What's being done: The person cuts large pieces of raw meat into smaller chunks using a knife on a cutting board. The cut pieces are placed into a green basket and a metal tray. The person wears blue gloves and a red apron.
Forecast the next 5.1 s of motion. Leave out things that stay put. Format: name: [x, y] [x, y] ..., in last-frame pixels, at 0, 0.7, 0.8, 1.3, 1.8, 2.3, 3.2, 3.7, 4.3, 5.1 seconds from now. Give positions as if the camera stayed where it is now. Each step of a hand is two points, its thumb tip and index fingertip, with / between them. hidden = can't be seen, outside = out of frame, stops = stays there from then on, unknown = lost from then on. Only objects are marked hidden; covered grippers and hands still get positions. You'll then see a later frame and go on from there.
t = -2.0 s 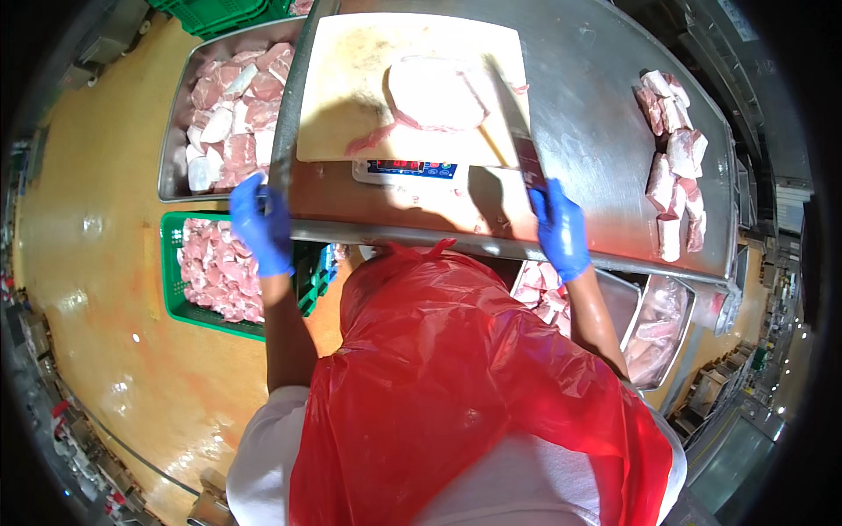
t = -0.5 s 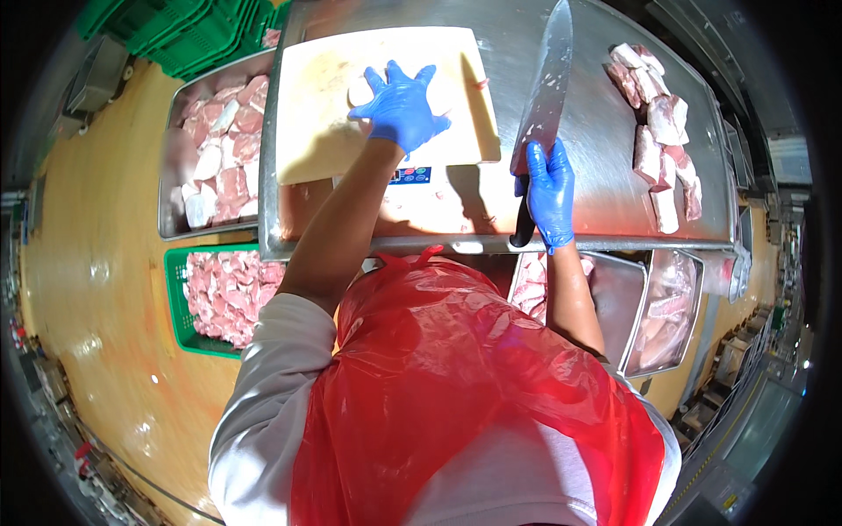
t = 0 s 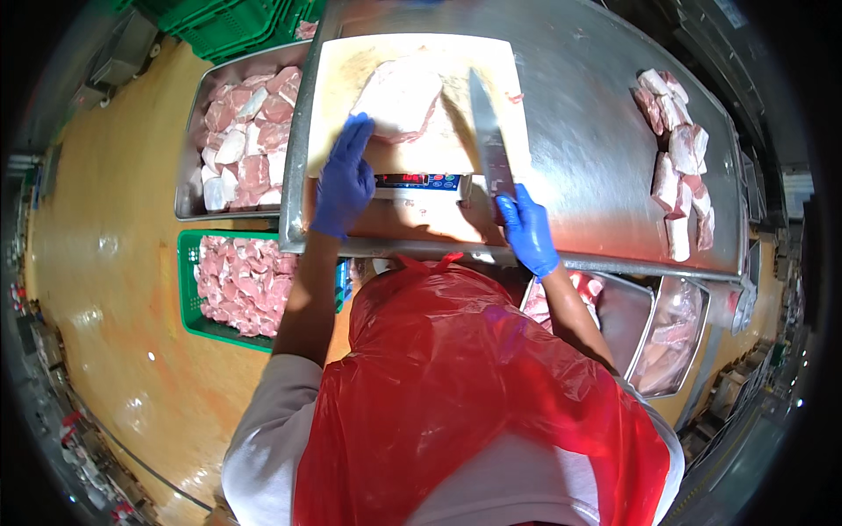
large black-handled knife: [492, 151] [477, 199] [474, 169] [370, 111] [466, 166] [443, 169] [539, 123] [545, 159] [622, 238] [623, 306]
broad fat-covered pork chunk: [400, 100] [400, 100] [400, 100] [400, 100] [400, 100] [400, 100] [420, 109] hidden hidden hidden
thin pink meat trimming: hidden hidden hidden hidden [359, 154] [311, 180] hidden hidden hidden hidden
left hand: [365, 159]/[375, 130] [300, 193]/[295, 177] [335, 169]/[325, 152] [373, 136]/[366, 140] [342, 181]/[337, 180] [293, 195]/[288, 196] [435, 121]/[435, 74] [348, 81]/[354, 59] [591, 157]/[602, 144] [648, 178]/[655, 148]
right hand: [501, 200]/[505, 194] [507, 234]/[517, 227] [500, 213]/[508, 207] [396, 134]/[402, 122] [515, 206]/[515, 193] [493, 201]/[488, 184] [529, 173]/[543, 161] [536, 194]/[536, 191] [604, 256]/[606, 257] [609, 312]/[607, 312]

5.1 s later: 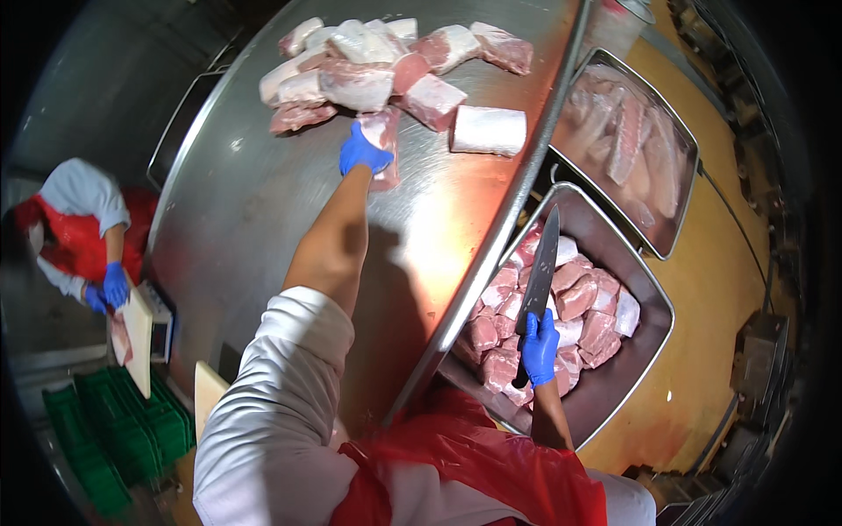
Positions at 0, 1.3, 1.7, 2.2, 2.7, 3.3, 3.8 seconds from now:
large black-handled knife: [539, 283] [323, 440] outside [283, 473] [316, 470] [256, 491] [306, 480]
long pork loin piece: [380, 147] [242, 479] [241, 479] [254, 489] [253, 485] stops
left hand: [391, 154]/[353, 124] outside [236, 484]/[216, 481] [274, 498]/[259, 503] [285, 494]/[271, 499] [269, 491]/[259, 488] [259, 500]/[254, 504]
right hand: [530, 317]/[530, 314] [346, 455]/[349, 445] outside/[259, 512] [319, 483]/[317, 481] [345, 475]/[339, 472] [298, 499]/[292, 494] [347, 489]/[336, 483]

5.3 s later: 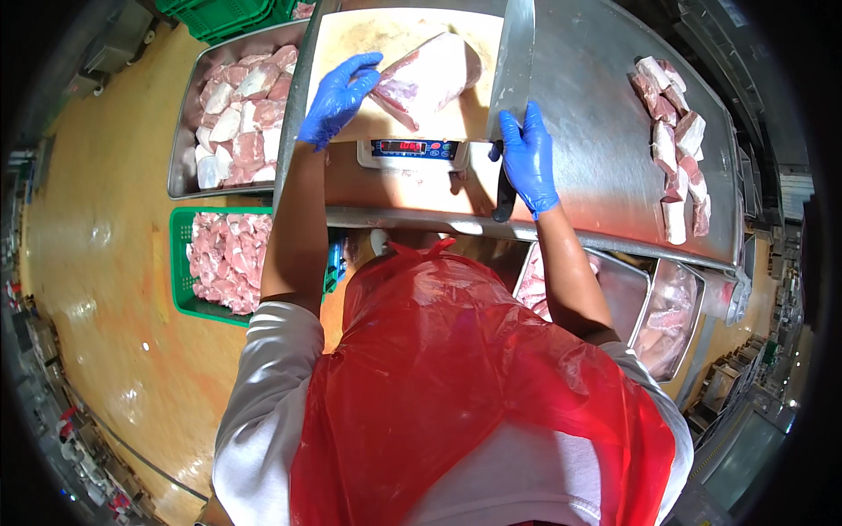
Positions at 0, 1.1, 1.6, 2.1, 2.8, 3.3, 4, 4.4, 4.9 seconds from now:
large black-handled knife: [512, 89] [441, 151] [380, 79] [517, 165] [483, 107] [388, 92] [412, 113] [538, 143] [555, 102]
left hand: [374, 77]/[378, 61] [377, 112]/[373, 109] [383, 113]/[380, 112] [253, 220]/[248, 215] [396, 102]/[381, 48] [398, 115]/[394, 120] [360, 131]/[353, 130] [243, 243]/[226, 229] [451, 89]/[473, 51]
right hand: [502, 116]/[501, 113] [478, 198]/[478, 184] [409, 120]/[414, 109] [531, 222]/[538, 212] [500, 158]/[505, 153] [431, 118]/[426, 102] [448, 139]/[440, 119] [556, 188]/[560, 181] [549, 148]/[552, 145]

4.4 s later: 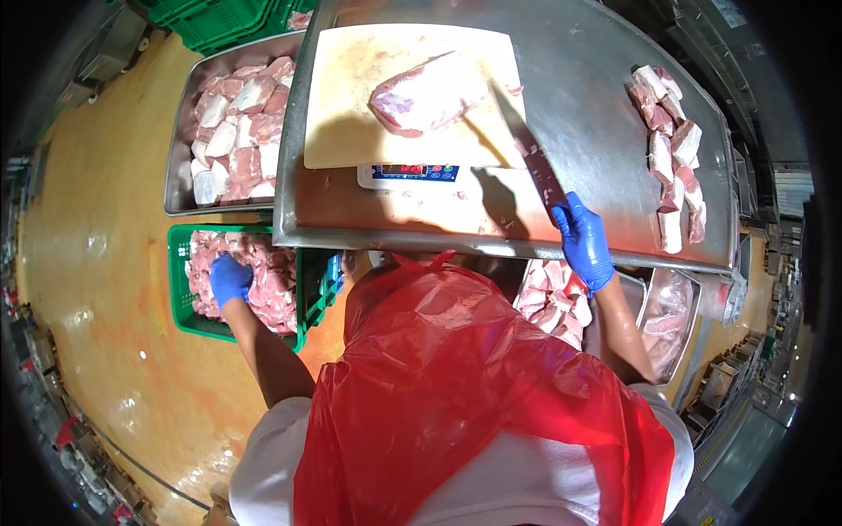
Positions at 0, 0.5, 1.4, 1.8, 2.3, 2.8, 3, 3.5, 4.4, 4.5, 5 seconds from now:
large black-handled knife: [537, 164] [554, 124] [380, 114] [485, 200] [414, 161] [545, 143] [546, 121] [477, 130] [503, 168] [483, 140] [390, 96]
long pork loin piece: [425, 95] [427, 92] [407, 108] [407, 108] [407, 108] [407, 108] [407, 109] [436, 100] [428, 97] stops
left hand: [242, 266]/[225, 252] [449, 110]/[471, 70] [393, 161]/[385, 153] [361, 165]/[353, 157] [368, 163]/[361, 165] [276, 182]/[267, 172] [423, 117]/[385, 82] [419, 128]/[405, 102] [405, 122]/[380, 108] [411, 117]/[386, 103] [387, 128]/[372, 129]
right hand: [555, 210]/[559, 202] [548, 172]/[551, 168] [421, 161]/[424, 150] [537, 243]/[537, 235] [460, 195]/[457, 180] [537, 201]/[545, 190] [532, 171]/[537, 168] [490, 182]/[497, 178] [544, 223]/[546, 212] [514, 205]/[517, 193] [421, 144]/[429, 129]

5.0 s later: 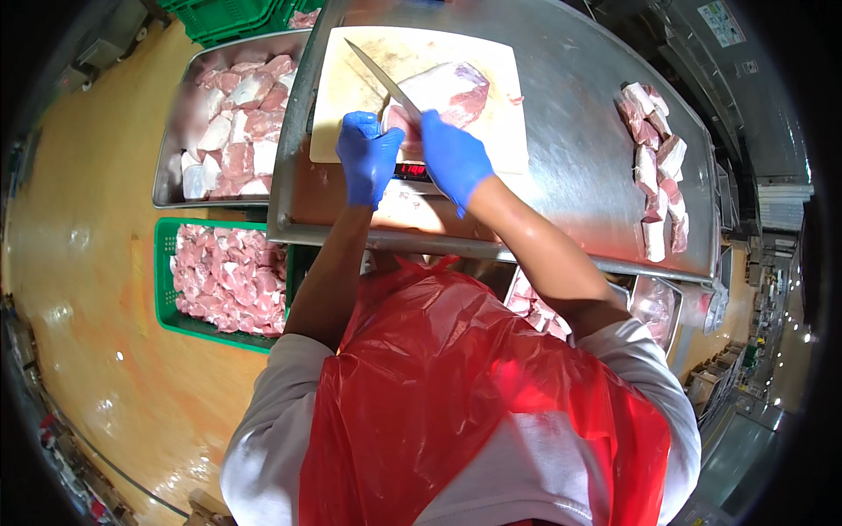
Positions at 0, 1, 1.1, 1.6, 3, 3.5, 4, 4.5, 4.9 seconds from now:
large black-handled knife: [400, 97] [484, 191] [491, 193] [561, 130] [582, 223] [616, 295] [598, 323] [621, 278] [617, 214]
thick pork loin piece with fat cap: [646, 171] [646, 171] [646, 171] [646, 171] [646, 171] [646, 171] [639, 165] [614, 144] [429, 76]
wide pink pork slice: hidden [270, 200] [254, 222] hidden hidden hidden hidden hidden hidden
left hand: [393, 130]/[378, 129] [249, 215]/[239, 199] [233, 232]/[221, 219] [369, 67]/[349, 44] [545, 147]/[560, 138] [609, 194]/[617, 182] [634, 172]/[635, 139] [608, 132]/[606, 130] [447, 76]/[419, 37]
right hand: [427, 145]/[435, 132] [524, 232]/[528, 220] [528, 233]/[533, 224] [549, 166]/[555, 166] [569, 245]/[567, 245] [603, 301]/[601, 302] [586, 323]/[581, 325] [608, 286]/[608, 288] [602, 230]/[600, 229]

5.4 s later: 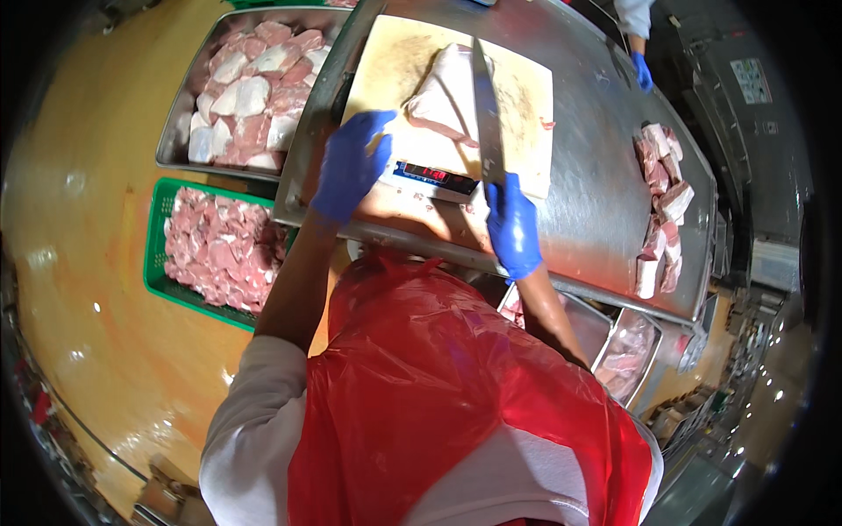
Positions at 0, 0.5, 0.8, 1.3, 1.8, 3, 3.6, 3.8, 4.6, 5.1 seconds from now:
large black-handled knife: [489, 131] [432, 133] [484, 172] [461, 159] [548, 175] [422, 88] [521, 128] [481, 109] [569, 179] [580, 141]
left hand: [390, 136]/[392, 116] [410, 125]/[408, 117] [375, 121]/[372, 121] [375, 121]/[375, 121] [222, 210]/[209, 199] [432, 130]/[427, 134] [450, 113]/[433, 107] [438, 123]/[424, 119] [240, 217]/[232, 214] [475, 111]/[493, 61]
right hand: [494, 187]/[498, 178] [465, 182]/[467, 165] [519, 242]/[522, 218] [496, 208]/[498, 191] [542, 226]/[547, 216] [456, 126]/[462, 115] [540, 185]/[547, 176] [499, 160]/[506, 153] [576, 221]/[578, 212] [565, 173]/[566, 169]

